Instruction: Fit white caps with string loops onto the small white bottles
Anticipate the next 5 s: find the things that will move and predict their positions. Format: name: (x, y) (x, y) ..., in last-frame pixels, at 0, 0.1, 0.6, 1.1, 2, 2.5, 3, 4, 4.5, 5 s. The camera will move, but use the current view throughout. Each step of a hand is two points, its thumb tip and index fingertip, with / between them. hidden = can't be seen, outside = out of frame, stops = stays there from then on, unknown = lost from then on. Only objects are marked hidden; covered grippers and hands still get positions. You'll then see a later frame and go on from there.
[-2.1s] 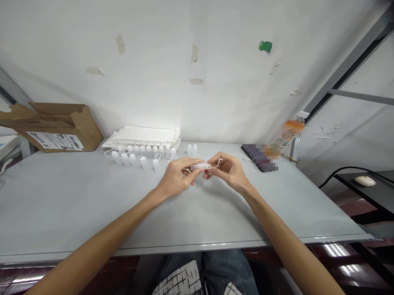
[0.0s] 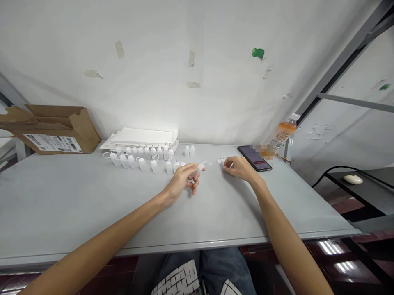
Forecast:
white bottle cap: (223, 164) (222, 164) (203, 168) stops
left hand: (199, 165)/(204, 171) (199, 165)/(203, 170) (200, 169)/(201, 169) (200, 170)/(201, 168) (201, 174)/(200, 168) (201, 170)/(199, 166) (201, 173)/(200, 166) (202, 170)/(199, 165) (203, 171)/(200, 166) (204, 173)/(200, 167)
right hand: (226, 168)/(226, 169) (223, 169)/(224, 170) (206, 169)/(204, 167) (205, 170)/(202, 167) (204, 163)/(206, 171) (205, 171)/(204, 168) (206, 169)/(205, 169) (205, 168)/(205, 172) stops

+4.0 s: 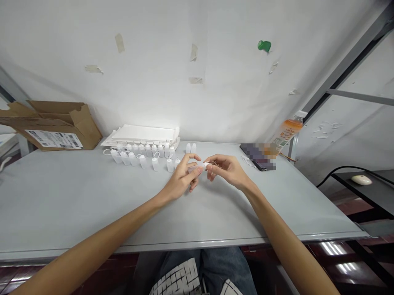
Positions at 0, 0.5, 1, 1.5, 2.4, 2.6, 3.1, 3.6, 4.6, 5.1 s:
white string loop: (213, 163) hidden hidden hidden (207, 159) (207, 159) (207, 159) (204, 159) stops
right hand: (207, 166)/(207, 170) (205, 166)/(208, 175) (206, 167)/(207, 173) (206, 168)/(208, 176) (213, 161)/(211, 163) (213, 162)/(210, 162) (216, 161)/(210, 161) (211, 161)/(209, 162) stops

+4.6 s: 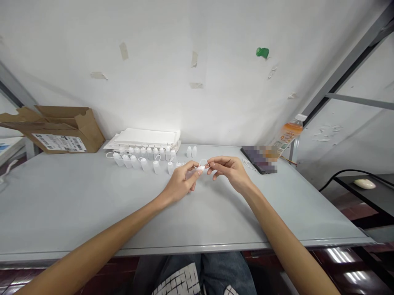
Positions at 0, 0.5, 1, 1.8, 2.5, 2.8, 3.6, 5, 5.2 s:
small white bottle: (193, 172) (193, 171) (193, 172) (192, 170) (194, 174) (197, 171) (207, 167) (191, 156) (214, 153)
white string loop: (204, 162) (203, 161) (202, 161) (203, 161) (204, 162) (205, 162) (212, 159) hidden hidden
white bottle cap: (201, 168) (202, 168) (202, 169) (201, 167) (201, 170) (204, 168) (211, 162) (194, 151) hidden
left hand: (203, 169)/(202, 172) (203, 169)/(201, 171) (202, 170)/(202, 173) (202, 168)/(202, 172) (202, 172)/(201, 175) (204, 172)/(206, 171) (186, 154)/(183, 168) (171, 144)/(165, 163) (179, 151)/(173, 168)
right hand: (211, 164)/(207, 164) (211, 162)/(207, 163) (209, 164)/(207, 164) (210, 162)/(207, 163) (207, 167)/(203, 168) (210, 164)/(207, 166) (214, 157)/(210, 158) (202, 146)/(200, 147) (216, 146)/(216, 147)

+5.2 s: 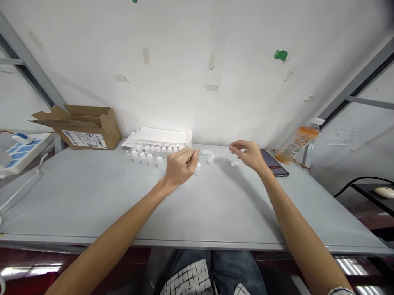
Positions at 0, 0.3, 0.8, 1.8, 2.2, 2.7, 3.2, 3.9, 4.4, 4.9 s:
small white bottle: (227, 154) (218, 167) hidden hidden hidden hidden hidden hidden hidden hidden
small white bottle: (198, 169) (201, 169) (208, 168) (203, 155) (209, 167) (211, 170) stops
white string loop: hidden hidden hidden (247, 150) (226, 174) (224, 175) (228, 174) (226, 164) stops
left hand: (198, 151)/(191, 167) (218, 174)/(215, 165) (213, 169)/(212, 165) (207, 156)/(210, 156) (216, 167)/(217, 166) (216, 170)/(219, 168) (215, 171)/(217, 170) (214, 171)/(216, 168) (215, 170)/(216, 167) (211, 171)/(215, 167)
right hand: (230, 148)/(229, 149) (225, 164)/(222, 164) (261, 158)/(257, 157) (250, 148)/(251, 150) (229, 164)/(226, 169) (227, 169)/(223, 173) (227, 168)/(222, 172) (222, 166)/(221, 170) (221, 165)/(219, 166) (222, 168)/(218, 167)

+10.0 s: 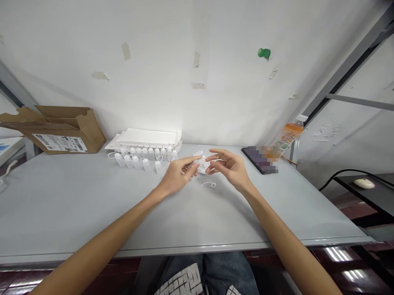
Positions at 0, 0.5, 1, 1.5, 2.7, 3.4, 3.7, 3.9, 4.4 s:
small white bottle: (197, 163) (186, 159) (185, 159) (185, 160) hidden (201, 162) (206, 162) (201, 166) (202, 164)
white string loop: (212, 161) (197, 151) (195, 150) (186, 147) hidden hidden hidden hidden (200, 153)
white bottle cap: hidden hidden (224, 163) (223, 162) (200, 170) (207, 164) (210, 163) (206, 166) (207, 163)
left hand: (200, 163)/(203, 158) (190, 157)/(190, 156) (192, 155)/(185, 169) (191, 155)/(188, 165) unknown
right hand: (211, 162)/(209, 151) (214, 168)/(215, 171) (232, 161)/(228, 159) (228, 165)/(224, 160) (201, 171)/(202, 168) (208, 161)/(211, 173) (211, 157)/(215, 174) (206, 160)/(207, 169) (207, 160)/(210, 174)

